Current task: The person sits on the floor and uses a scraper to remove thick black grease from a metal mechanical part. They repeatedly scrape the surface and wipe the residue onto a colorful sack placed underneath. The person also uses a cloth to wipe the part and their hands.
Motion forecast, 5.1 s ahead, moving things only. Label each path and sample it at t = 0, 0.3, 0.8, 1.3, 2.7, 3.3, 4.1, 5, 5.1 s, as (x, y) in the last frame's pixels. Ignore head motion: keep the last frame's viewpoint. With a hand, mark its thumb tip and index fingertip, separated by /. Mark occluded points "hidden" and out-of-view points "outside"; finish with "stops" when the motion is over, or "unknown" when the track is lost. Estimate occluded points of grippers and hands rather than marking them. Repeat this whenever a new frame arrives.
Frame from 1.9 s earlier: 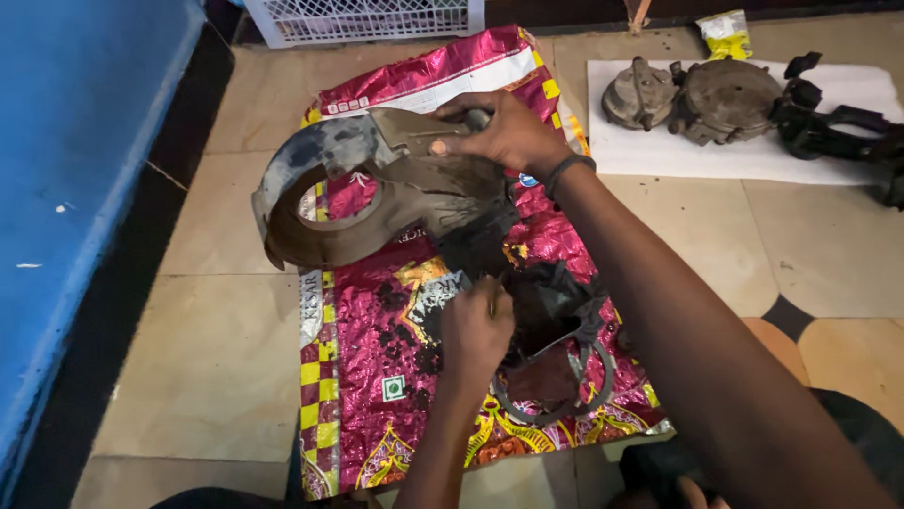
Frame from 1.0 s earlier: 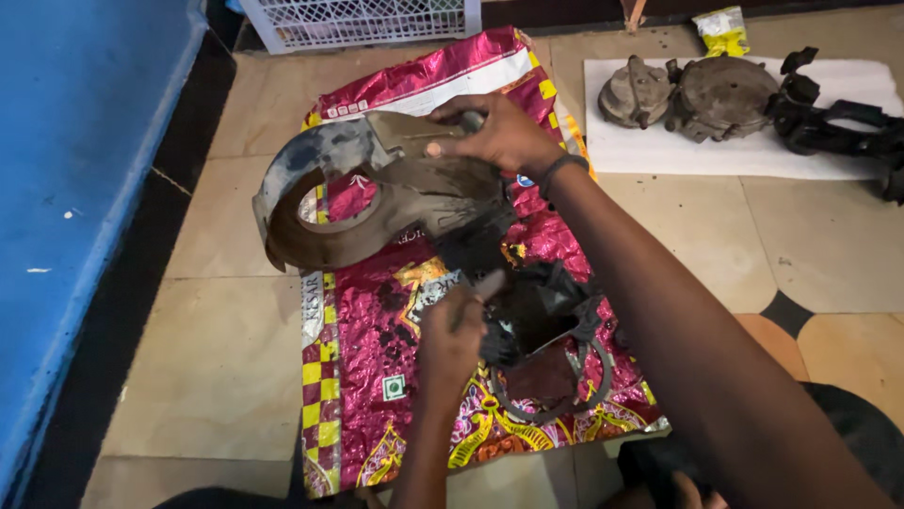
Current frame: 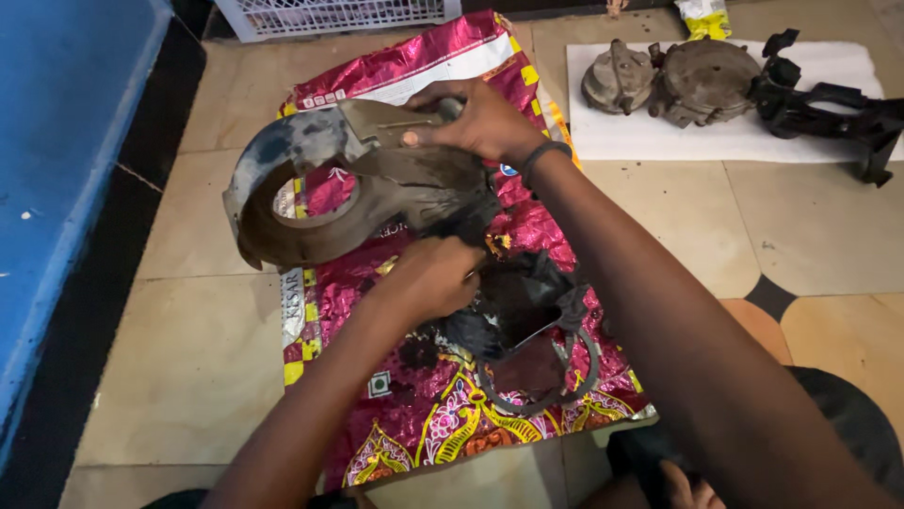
flat metal scraper blade: (473, 271) (467, 256) (458, 262) (463, 268) (436, 302) (448, 302) (464, 299) (482, 288) (469, 287)
left hand: (472, 277)/(471, 268) (469, 266)/(472, 262) (459, 272)/(462, 262) (464, 277)/(468, 267) (427, 299)/(428, 319) (439, 303)/(444, 315) (446, 296)/(452, 312) (463, 285)/(469, 303) (453, 280)/(457, 299)
right hand: (411, 145)/(414, 109) (413, 142)/(415, 107) (409, 145)/(413, 112) (409, 147)/(411, 113) (409, 148)/(412, 115) (437, 113)/(445, 73) (519, 330)/(559, 275) (532, 335)/(568, 268) (538, 335)/(576, 267)

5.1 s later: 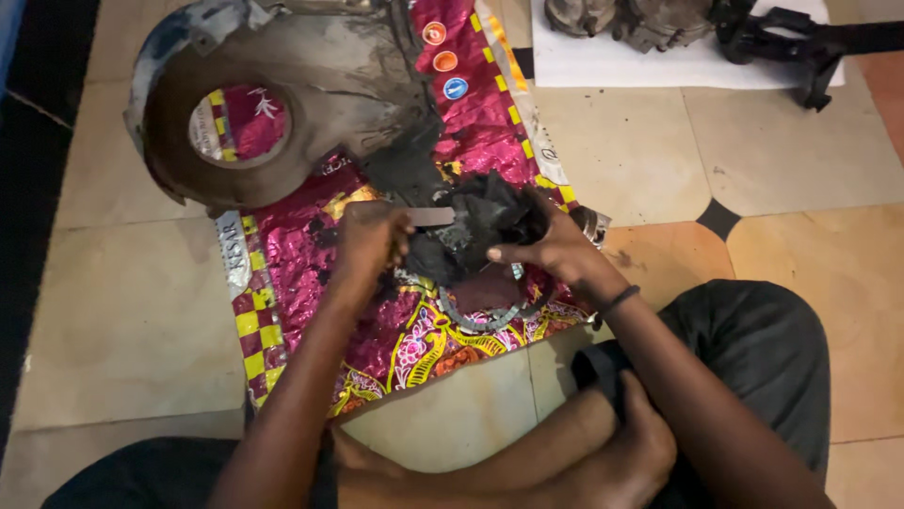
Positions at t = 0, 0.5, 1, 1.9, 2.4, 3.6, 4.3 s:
flat metal scraper blade: (421, 218) (447, 213) (437, 203) (438, 198) (448, 226) (444, 218) (431, 214)
left hand: (404, 212)/(409, 231) (431, 210)/(437, 228) (421, 201)/(428, 215) (421, 201)/(430, 220) (433, 221)/(434, 240) (445, 206)/(436, 216) (425, 208)/(424, 230)
right hand: (493, 259)/(529, 191) (496, 253)/(521, 181) (495, 252)/(528, 179) (494, 249)/(516, 168) (491, 255)/(511, 172) (488, 259)/(513, 180) (491, 258)/(524, 178)

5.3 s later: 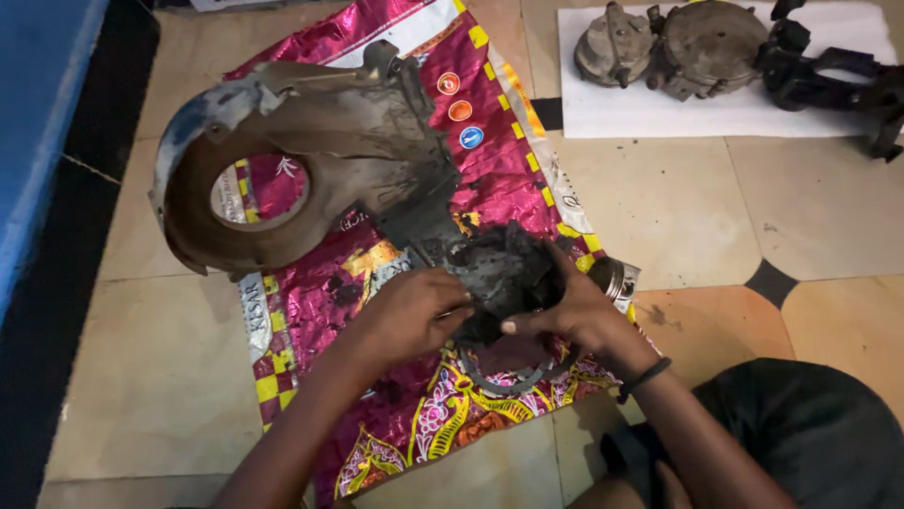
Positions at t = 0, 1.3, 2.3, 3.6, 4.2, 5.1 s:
flat metal scraper blade: (463, 308) (451, 299) (432, 269) (422, 264) (428, 270) (433, 267)
left hand: (468, 318)/(460, 310) (473, 302)/(472, 298) (430, 269)/(434, 271) (421, 261)/(427, 271) (426, 267)/(430, 281) (437, 268)/(437, 266)
right hand: (508, 330)/(536, 239) (510, 315)/(538, 235) (619, 183)/(651, 179) (656, 146)/(640, 203) (584, 165)/(601, 145) (591, 182)/(599, 159)

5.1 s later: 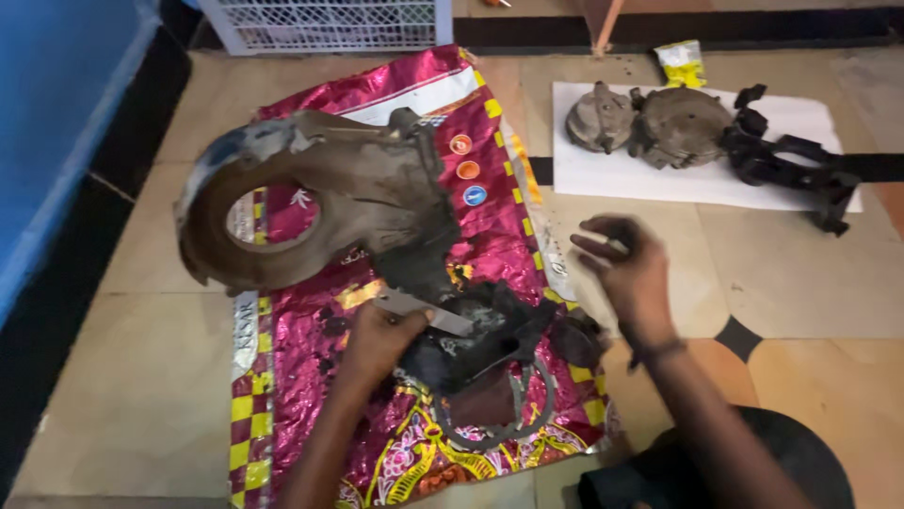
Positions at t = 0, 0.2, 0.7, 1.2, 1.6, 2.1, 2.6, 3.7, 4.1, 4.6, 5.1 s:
flat metal scraper blade: (424, 312) (425, 317) (415, 329) (425, 337) (435, 328) (432, 340) (433, 347) (464, 309) (488, 316) (473, 306) (472, 315)
left hand: (428, 314)/(429, 312) (436, 333)/(435, 326) (433, 340)/(434, 322) (419, 321)/(423, 324) (443, 332)/(440, 327) (430, 334)/(432, 334) (426, 332)/(428, 339) (462, 306)/(472, 293) (494, 315)/(505, 303) (477, 302)/(484, 288) (488, 324)/(492, 317)
right hand: (580, 246)/(588, 225) (475, 359)/(545, 289) (476, 394)/(531, 301) (468, 391)/(529, 301) (469, 399)/(540, 302) (473, 404)/(539, 303) (469, 400)/(531, 302) (472, 395)/(530, 300) (476, 394)/(545, 300) (472, 395)/(538, 301) (470, 392)/(533, 301)

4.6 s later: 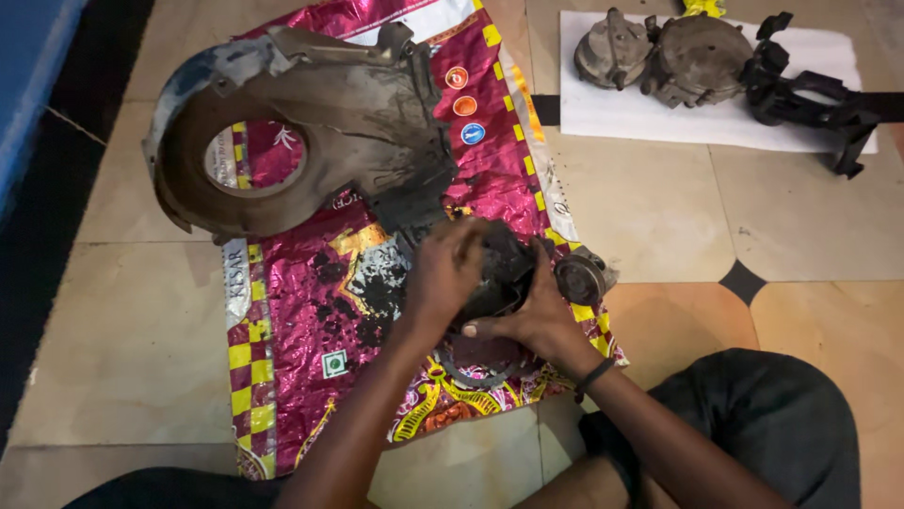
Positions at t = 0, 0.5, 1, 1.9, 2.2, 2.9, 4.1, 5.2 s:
flat metal scraper blade: (473, 243) (472, 253) (458, 242) (485, 245) (494, 242) (484, 249) (477, 252) (505, 256)
left hand: (477, 239)/(484, 224) (488, 261)/(492, 254) (465, 245)/(473, 228) (494, 253)/(492, 251) (505, 250)/(504, 245) (502, 252)/(504, 243) (493, 264)/(494, 258) (515, 262)/(513, 253)

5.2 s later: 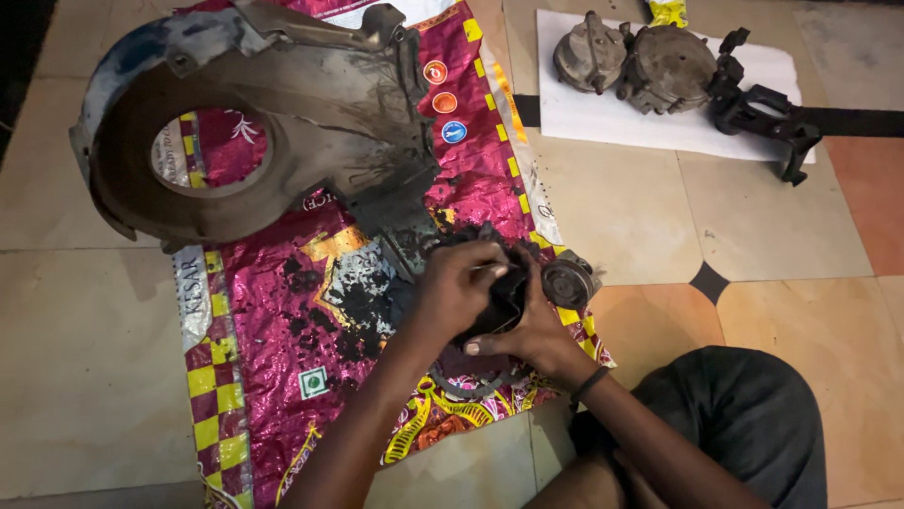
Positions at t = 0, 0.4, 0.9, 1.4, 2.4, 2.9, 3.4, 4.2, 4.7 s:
flat metal scraper blade: (490, 266) (485, 266) (476, 266) (489, 257) (457, 260) (463, 262) (480, 257) (479, 258) (468, 254)
left hand: (501, 272)/(498, 263) (503, 272)/(501, 269) (491, 277)/(493, 268) (486, 261)/(496, 241) (470, 278)/(469, 270) (462, 283)/(470, 270) (482, 284)/(473, 277) (481, 283)/(478, 278) (463, 265)/(461, 264)

